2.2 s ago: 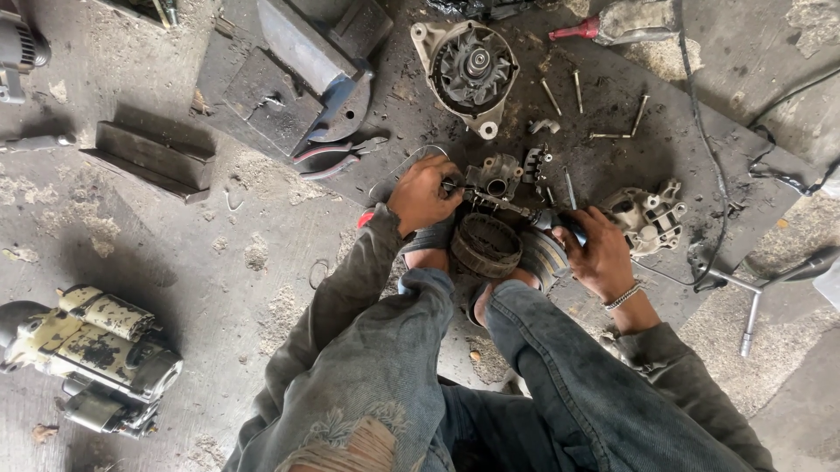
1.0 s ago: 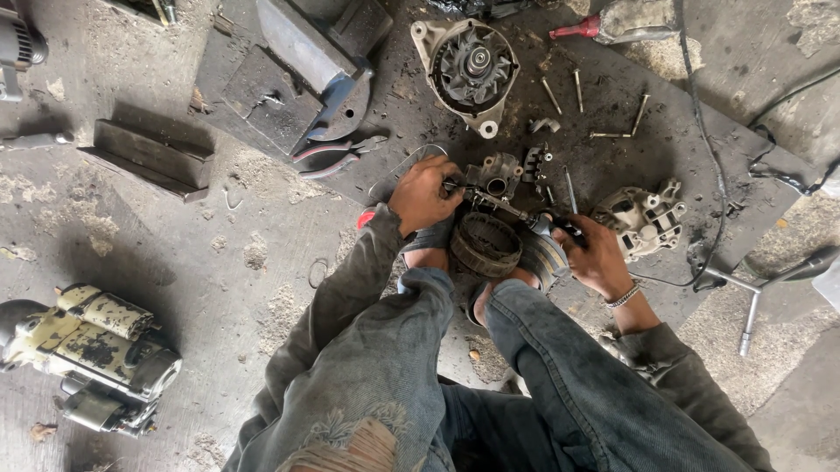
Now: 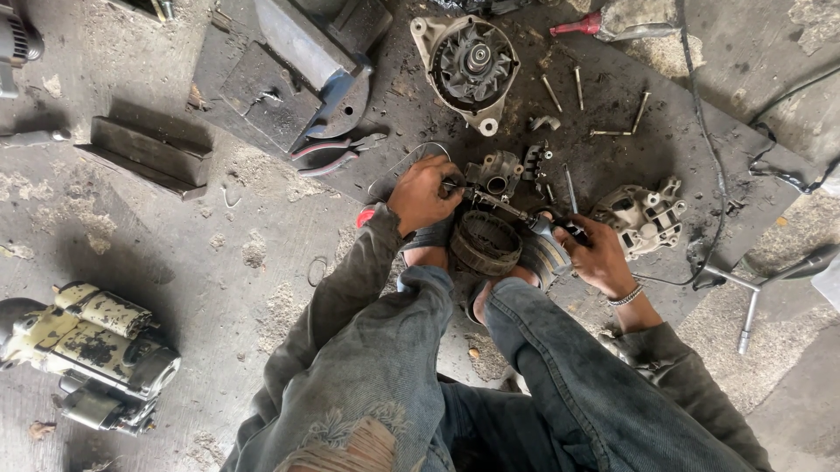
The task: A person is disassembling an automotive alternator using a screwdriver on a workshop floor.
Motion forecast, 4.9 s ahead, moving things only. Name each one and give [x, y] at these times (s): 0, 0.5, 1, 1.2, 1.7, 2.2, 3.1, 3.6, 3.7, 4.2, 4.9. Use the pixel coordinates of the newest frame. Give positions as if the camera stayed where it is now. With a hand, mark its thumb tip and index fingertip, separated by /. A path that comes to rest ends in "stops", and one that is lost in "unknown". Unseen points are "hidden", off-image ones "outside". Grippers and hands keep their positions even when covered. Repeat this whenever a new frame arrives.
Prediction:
right hand: [557, 230]/[557, 229] [557, 232]/[559, 233] [555, 228]/[556, 226] [555, 229]/[558, 226] [558, 229]/[559, 225] [559, 226]/[558, 223] [564, 219]/[566, 213] stops

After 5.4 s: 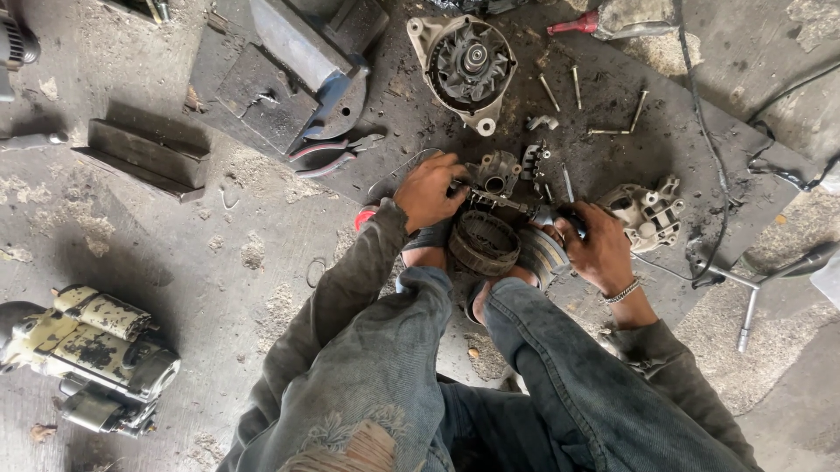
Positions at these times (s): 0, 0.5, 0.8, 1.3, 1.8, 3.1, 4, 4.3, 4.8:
left hand: [467, 188]/[466, 186] [459, 182]/[458, 176] [489, 174]/[491, 157] [505, 161]/[502, 148] [505, 167]/[507, 143] [499, 165]/[502, 153] [502, 160]/[503, 146] [500, 167]/[503, 154] [503, 166]/[506, 154]

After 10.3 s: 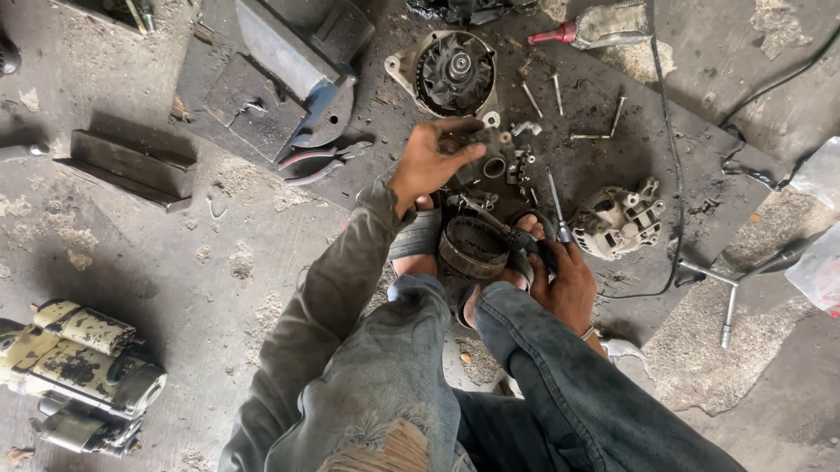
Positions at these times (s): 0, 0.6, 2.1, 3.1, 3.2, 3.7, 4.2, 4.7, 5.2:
soldering iron: [524, 241] [569, 224] [701, 284] [721, 298] [709, 307] [597, 301] [541, 282] [533, 269] [534, 266]
dark ring-shaped stator: [475, 245] [475, 245] [483, 260] [458, 214] [456, 216] [504, 203] [467, 197] [471, 192] [478, 194]
gray regulator and brush holder: [483, 155] [449, 153] [560, 112] stops
left hand: [488, 149]/[482, 129] [442, 141]/[432, 142] [495, 263]/[436, 263] [486, 228]/[441, 191] [490, 233]/[454, 184] [525, 238]/[507, 197] [490, 221]/[467, 182] [497, 220]/[470, 180] [506, 223]/[480, 184]
right hand: [534, 256]/[543, 246] [567, 240]/[583, 231] [700, 308]/[686, 299] [709, 324]/[717, 310] [704, 331]/[716, 315] [601, 322]/[612, 311] [542, 294]/[556, 288] [536, 284]/[552, 273] [536, 281]/[552, 268]

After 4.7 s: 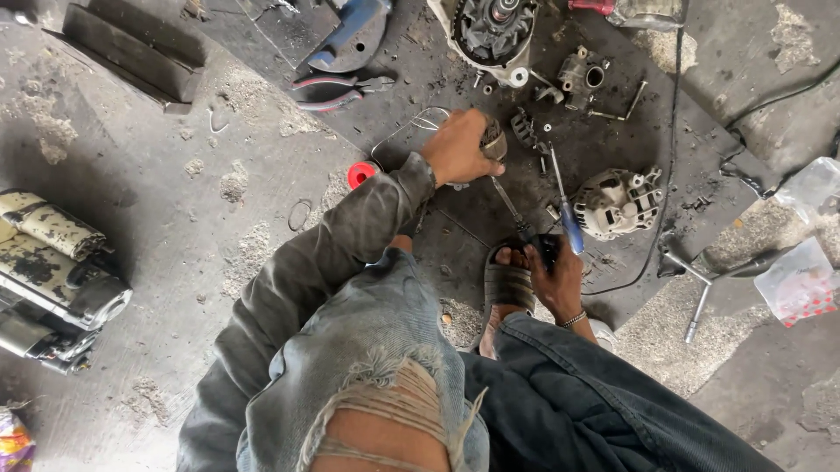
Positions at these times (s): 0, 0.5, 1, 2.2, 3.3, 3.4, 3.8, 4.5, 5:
soldering iron: [526, 232] [528, 230] [528, 230] [539, 227] [570, 249] [558, 264] [547, 252] stops
dark ring-shaped stator: [482, 142] [489, 145] [486, 147] [488, 154] [460, 177] [463, 192] [473, 181] [487, 174] [488, 177]
left hand: [504, 170]/[483, 129] [513, 175]/[492, 135] [509, 180]/[493, 136] [501, 188]/[496, 147] [453, 233]/[453, 196] [467, 225]/[461, 186] [504, 188]/[486, 165] [518, 183]/[485, 151] [518, 188]/[489, 156]
right hand: [528, 246]/[544, 239] [528, 244]/[545, 234] [528, 242]/[543, 233] [540, 240]/[553, 234] [565, 276]/[581, 274] [562, 274]/[575, 271] [548, 266]/[560, 260] stops

